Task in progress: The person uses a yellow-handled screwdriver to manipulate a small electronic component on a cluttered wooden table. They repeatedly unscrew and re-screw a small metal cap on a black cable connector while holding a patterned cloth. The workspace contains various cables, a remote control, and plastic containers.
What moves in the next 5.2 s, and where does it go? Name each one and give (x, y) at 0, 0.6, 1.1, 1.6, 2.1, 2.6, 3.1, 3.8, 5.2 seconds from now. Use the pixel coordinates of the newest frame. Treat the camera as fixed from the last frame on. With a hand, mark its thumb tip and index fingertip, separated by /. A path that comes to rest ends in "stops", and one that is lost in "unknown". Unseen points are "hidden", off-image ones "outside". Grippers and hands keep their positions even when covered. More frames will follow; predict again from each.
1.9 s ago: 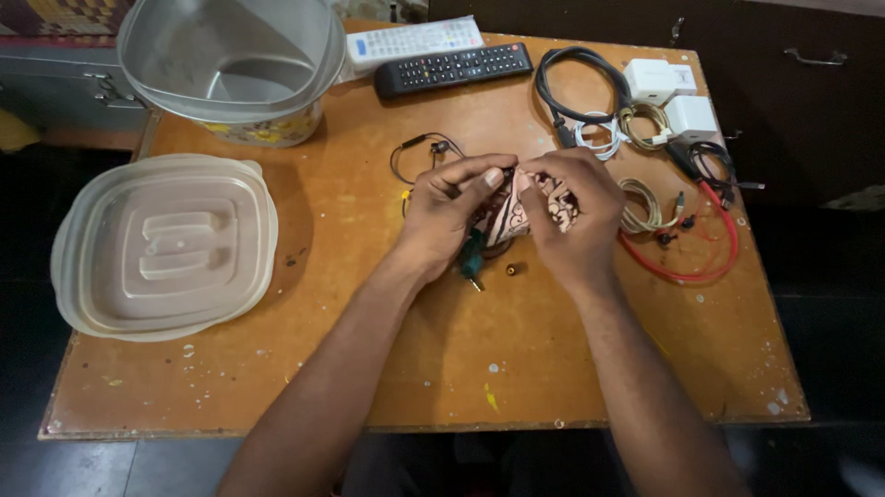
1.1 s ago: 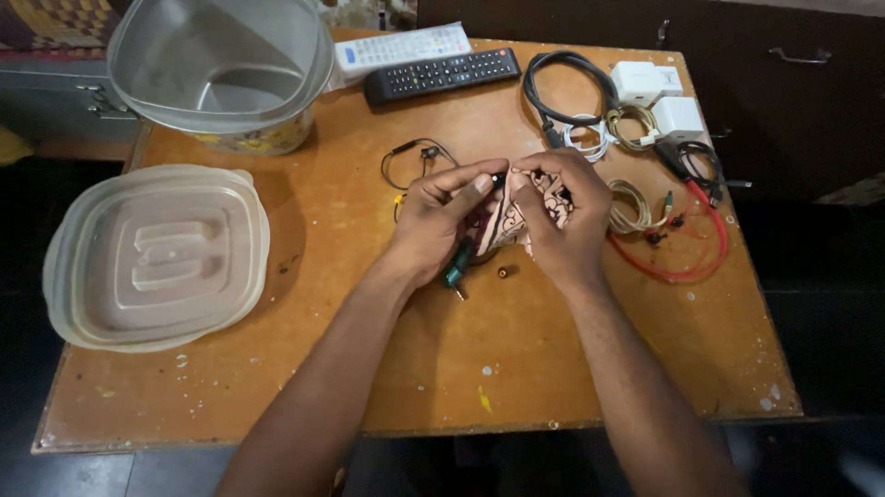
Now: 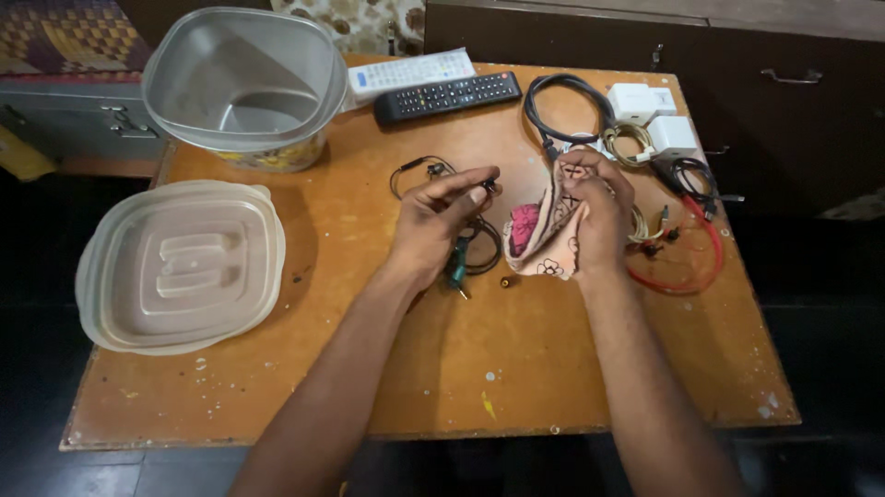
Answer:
pink patterned cloth: (545, 232) (520, 218) (522, 219) (523, 219) (523, 232) (523, 232) (520, 238) (512, 247) (507, 252)
black earphone cable with yellow tie: (440, 186) (413, 179) (421, 180) (423, 179) (424, 179) (428, 178) (420, 207) (423, 202) (425, 198)
left hand: (482, 194)/(490, 173) (491, 206)/(479, 157) (495, 215)/(485, 196) (495, 214)/(494, 196) (488, 217)/(490, 197) (487, 217)/(489, 197) (470, 230)/(469, 218) (475, 246)/(482, 227) (476, 246)/(480, 231)
right hand: (573, 179)/(562, 162) (515, 194)/(519, 176) (520, 196)/(515, 183) (518, 200)/(511, 189) (506, 217)/(497, 204) (512, 218)/(505, 206) (516, 238)/(518, 210) (510, 236)/(509, 217) (500, 237)/(500, 225)

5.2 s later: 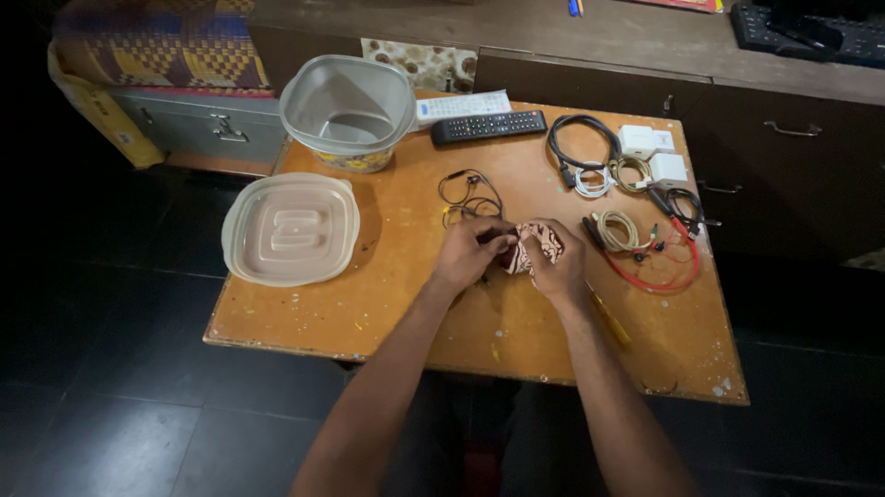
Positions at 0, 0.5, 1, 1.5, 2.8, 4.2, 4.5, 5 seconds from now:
pink patterned cloth: (531, 247) (532, 248) (531, 248) (531, 250) (594, 239) (599, 271) stops
black earphone cable with yellow tie: (470, 200) (471, 200) (469, 200) (470, 201) (484, 220) (482, 208) stops
small metal cap: (527, 274) (527, 274) (527, 274) (527, 274) (527, 274) (522, 219) stops
left hand: (507, 241)/(511, 230) (505, 235)/(511, 224) (501, 240)/(509, 228) (508, 240)/(512, 230) (491, 217)/(492, 210) (503, 228)/(504, 216) stops
right hand: (527, 235)/(528, 226) (527, 235)/(527, 229) (526, 237)/(527, 229) (525, 237)/(527, 229) (615, 222)/(622, 208) (532, 219)/(530, 211) stops

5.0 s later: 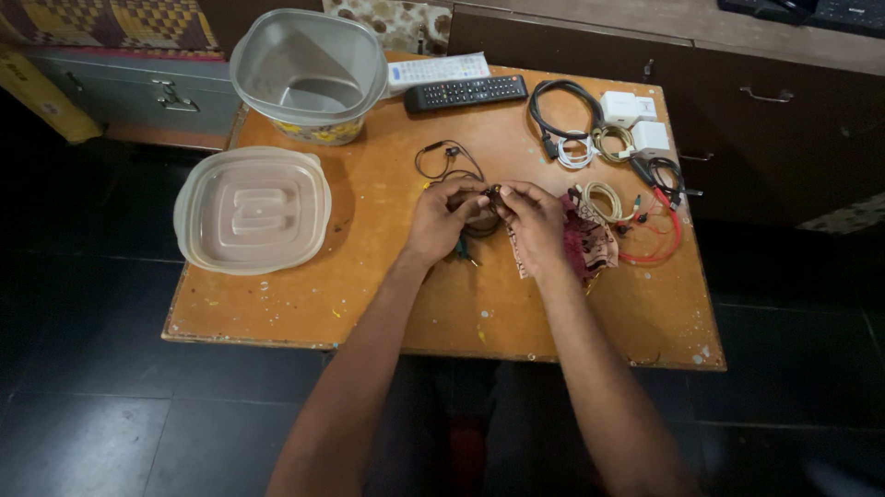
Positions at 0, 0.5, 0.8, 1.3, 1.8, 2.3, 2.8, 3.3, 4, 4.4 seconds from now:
left hand: (482, 201)/(486, 191) (481, 202)/(485, 191) (483, 201)/(487, 191) (484, 203)/(487, 192) (483, 203)/(486, 191) (483, 200)/(485, 190) (486, 202)/(488, 191) (474, 197)/(475, 183) (432, 156)/(442, 142) (452, 160)/(453, 145)
right hand: (506, 191)/(504, 186) (506, 192)/(504, 186) (505, 192)/(502, 185) (508, 193)/(505, 190) (506, 194)/(503, 187) (500, 198)/(497, 189) (500, 197)/(499, 188) (523, 189)/(519, 186) (527, 204)/(522, 200) (514, 209)/(508, 208)

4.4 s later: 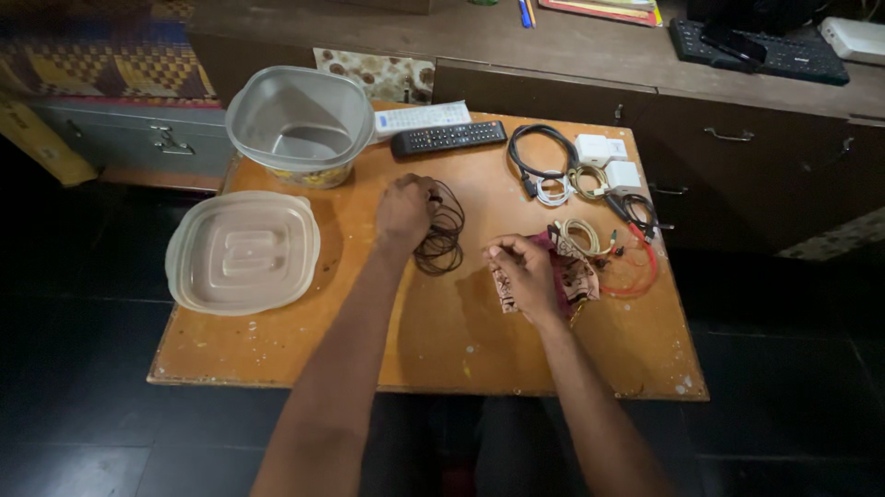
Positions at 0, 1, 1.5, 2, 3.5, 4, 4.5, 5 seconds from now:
pink patterned cloth: (561, 275) (561, 275) (561, 275) (561, 275) (561, 275) (535, 277) stops
small metal cap: hidden (481, 255) (484, 252) (494, 242) hidden hidden hidden hidden
yellow-handled screwdriver: hidden hidden hidden hidden (612, 329) (551, 296) (564, 287) (547, 287)
left hand: (433, 204)/(434, 191) (471, 262)/(474, 247) (473, 258)/(473, 244) (470, 258)/(472, 237) (478, 257)/(486, 246) (504, 265)/(504, 262) (513, 286)/(507, 283) (443, 218)/(467, 222)
right hand: (493, 250)/(488, 249) (483, 256)/(484, 249) (494, 251)/(491, 245) (500, 250)/(495, 236) (600, 297)/(593, 291) (532, 294)/(533, 281) (554, 286)/(551, 279) (536, 288)/(527, 277)

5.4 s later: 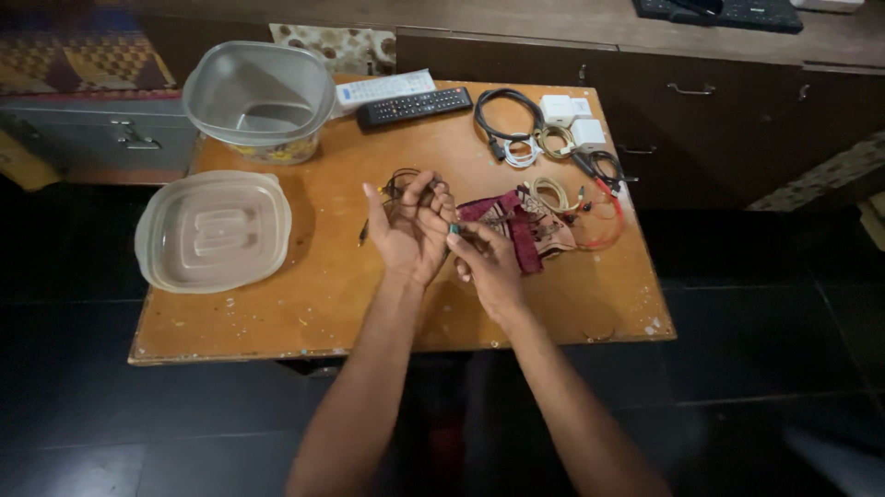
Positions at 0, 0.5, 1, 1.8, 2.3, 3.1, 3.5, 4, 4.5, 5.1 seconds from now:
pink patterned cloth: (517, 229) (517, 229) (517, 229) (499, 239) (507, 233) (510, 234) (508, 236) (509, 230) (509, 231) (507, 243)
yellow-handled screwdriver: (467, 237) (420, 232) (306, 248) (535, 222) (533, 245) (540, 241) (538, 246) (535, 247) (533, 246) hidden
green plastic wrapper: (454, 229) (416, 247) (300, 268) (322, 290) stops
left hand: (362, 188)/(429, 179) (262, 202)/(326, 174) (168, 176)/(226, 171) (460, 243)/(471, 239) (493, 244)/(489, 227) (496, 235)/(490, 238) (496, 231)/(492, 230) (493, 232)/(495, 224) (501, 238)/(501, 230) (497, 230)/(492, 225)
right hand: (452, 239)/(451, 231) (425, 238)/(424, 241) (301, 262)/(301, 255) (537, 232)/(536, 211) (531, 250)/(523, 238) (539, 251)/(532, 235) (539, 252)/(532, 233) (536, 256)/(527, 239) (524, 243)/(526, 233) (523, 238)/(520, 243)

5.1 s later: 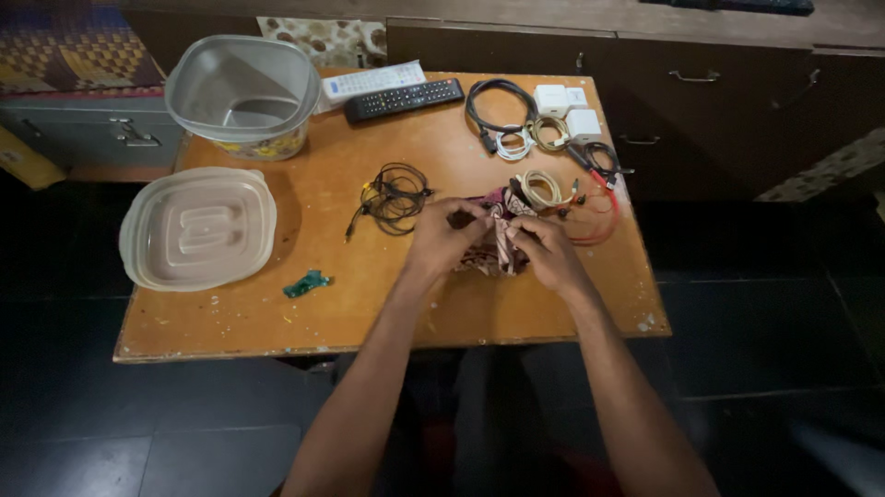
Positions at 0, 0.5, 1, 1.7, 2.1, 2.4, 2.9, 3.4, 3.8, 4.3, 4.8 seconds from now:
pink patterned cloth: (495, 237) (487, 246) (473, 244) (472, 244) (464, 252) stops
left hand: (484, 224)/(479, 220) (478, 234)/(480, 222) (453, 222)/(457, 210) (445, 211)/(449, 200) (453, 220)/(456, 211) (454, 219)/(458, 211) (453, 218)/(457, 217) (451, 208)/(457, 213) (450, 208)/(455, 208) (446, 212)/(446, 200) (448, 217)/(452, 208)
right hand: (511, 232)/(509, 238) (496, 235)/(493, 227) (486, 230)/(486, 225) (487, 227)/(484, 217) (462, 221)/(466, 212) (463, 218)/(465, 210) (466, 214)/(471, 210) (459, 206)/(460, 211) (465, 209)/(460, 217) (456, 214)/(460, 201) (457, 222)/(458, 215)

